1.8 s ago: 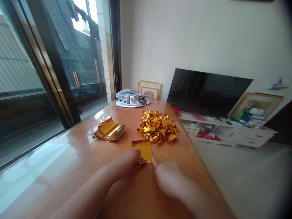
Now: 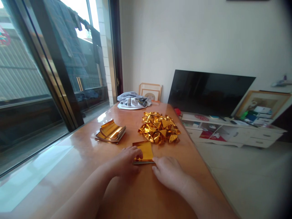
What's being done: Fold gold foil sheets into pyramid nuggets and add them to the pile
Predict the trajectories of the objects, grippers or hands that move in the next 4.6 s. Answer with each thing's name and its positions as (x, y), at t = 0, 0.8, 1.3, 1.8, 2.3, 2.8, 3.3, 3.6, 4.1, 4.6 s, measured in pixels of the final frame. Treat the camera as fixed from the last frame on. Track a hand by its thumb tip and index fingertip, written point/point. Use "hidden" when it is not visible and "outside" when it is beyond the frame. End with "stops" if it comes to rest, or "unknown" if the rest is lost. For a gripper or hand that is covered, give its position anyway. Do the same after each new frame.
gold foil sheet with white back: (144, 153) (147, 151) (147, 153) (146, 152) (148, 147) (147, 146) (145, 144) (142, 148) (147, 155) (145, 157)
left hand: (137, 168)/(140, 160) (145, 160)/(145, 160) (144, 157)/(141, 161) (145, 158)/(142, 162) (134, 147)/(131, 152) (145, 153)/(143, 158) (133, 149)/(134, 149) (134, 155)/(136, 154) (144, 164)/(144, 164) (135, 166)/(137, 168)
right hand: (155, 166)/(155, 165) (148, 159)/(148, 161) (153, 158)/(154, 163) (149, 159)/(149, 163) (155, 152)/(154, 158) (148, 158)/(147, 160) (152, 153)/(150, 145) (156, 151)/(155, 142) (151, 166)/(150, 165) (151, 165)/(152, 169)

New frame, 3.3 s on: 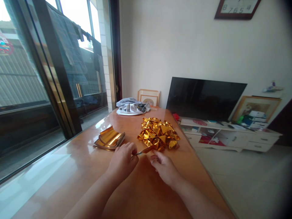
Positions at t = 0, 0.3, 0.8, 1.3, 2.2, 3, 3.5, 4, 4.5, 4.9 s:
gold foil sheet with white back: (145, 151) (142, 155) (147, 162) stops
left hand: (133, 157)/(134, 156) (133, 162)/(136, 162) (144, 172)/(144, 172) (135, 174)/(137, 177) (137, 170)/(137, 170) (135, 169)/(136, 170) (136, 169)/(140, 170) (145, 168)/(143, 171) (146, 170)/(144, 171) (148, 168)/(143, 170)
right hand: (152, 160)/(150, 151) (156, 158)/(155, 149) (151, 174)/(150, 173) (152, 174)/(153, 178) (153, 169)/(155, 172) (153, 169)/(155, 172) (153, 170)/(155, 171) (154, 169)/(155, 171) (158, 173)/(152, 167) (159, 190)/(152, 172)

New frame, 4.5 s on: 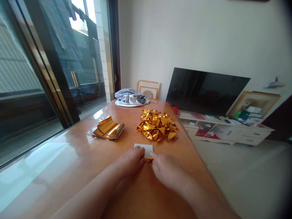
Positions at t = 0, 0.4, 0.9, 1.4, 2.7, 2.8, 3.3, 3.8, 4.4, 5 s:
left hand: (145, 159)/(142, 160) (146, 157)/(142, 159) (146, 161)/(139, 158) (136, 162)/(130, 158) (137, 160)/(139, 160) (137, 157)/(139, 158) (142, 155)/(141, 152) (145, 152)/(143, 156) (135, 144)/(137, 144) (142, 152)/(141, 156)
right hand: (156, 162)/(151, 157) (157, 177)/(150, 161) (161, 178)/(152, 162) (162, 175)/(152, 162) (151, 156)/(152, 157) (152, 154)/(151, 150) (150, 153)/(148, 154) (149, 154)/(148, 157) (152, 152)/(152, 156) (150, 154)/(150, 158)

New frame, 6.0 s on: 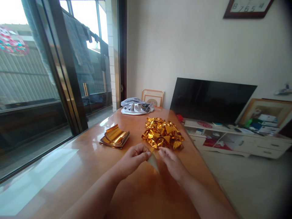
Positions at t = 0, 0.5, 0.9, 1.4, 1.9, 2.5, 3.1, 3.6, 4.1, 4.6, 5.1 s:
gold foil sheet with white back: (153, 160) (149, 173) (148, 174) (146, 173) (149, 166) (149, 165) (145, 166) stops
left hand: (151, 155)/(150, 158) (141, 167)/(148, 164) (140, 168)/(147, 164) (141, 167)/(144, 161) (144, 164)/(142, 171) (142, 167)/(144, 165) (142, 169)/(142, 165) (139, 172)/(141, 164) (136, 167)/(140, 163) (135, 168)/(139, 163) (136, 168)/(141, 165)
right hand: (161, 151)/(158, 148) (156, 167)/(152, 162) (164, 181)/(153, 171) (157, 178)/(154, 177) (155, 169)/(159, 175) (156, 164)/(158, 162) (145, 186)/(147, 168) (145, 186)/(146, 168) (146, 186)/(146, 169) (146, 185)/(146, 170) (139, 183)/(141, 165)

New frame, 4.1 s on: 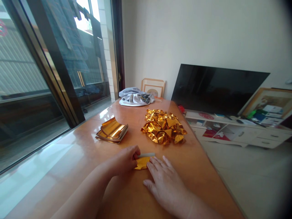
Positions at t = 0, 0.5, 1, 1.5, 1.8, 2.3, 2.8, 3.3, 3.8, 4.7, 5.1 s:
left hand: (134, 162)/(139, 158) (134, 163)/(138, 158) (135, 164)/(140, 160) (133, 161)/(139, 160) (135, 161)/(139, 159) (135, 161)/(140, 163) (142, 165)/(140, 163) stops
right hand: (145, 182)/(146, 165) (145, 182)/(146, 165) (138, 180)/(140, 161) (138, 181)/(141, 162) (139, 180)/(141, 162) (145, 179)/(147, 163) (151, 174)/(153, 160) (151, 174)/(152, 159) (151, 173)/(153, 159) (152, 173)/(156, 157) (140, 187)/(142, 165)

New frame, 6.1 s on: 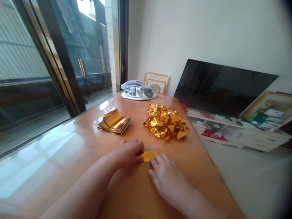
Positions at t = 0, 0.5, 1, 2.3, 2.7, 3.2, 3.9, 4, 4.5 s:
left hand: (142, 160)/(141, 154) (136, 160)/(142, 156) (138, 162)/(143, 155) (136, 161)/(144, 155) (135, 160)/(143, 154) (139, 156)/(142, 154) (141, 152)/(141, 154) (140, 153)/(141, 154) (134, 157)/(141, 157)
right hand: (151, 170)/(150, 164) (149, 172)/(146, 162) (156, 163)/(151, 161) (151, 171)/(140, 164) (163, 168)/(154, 165) (168, 165)/(160, 165) (155, 152)/(155, 156) (156, 153)/(156, 155) (148, 162)/(147, 160)

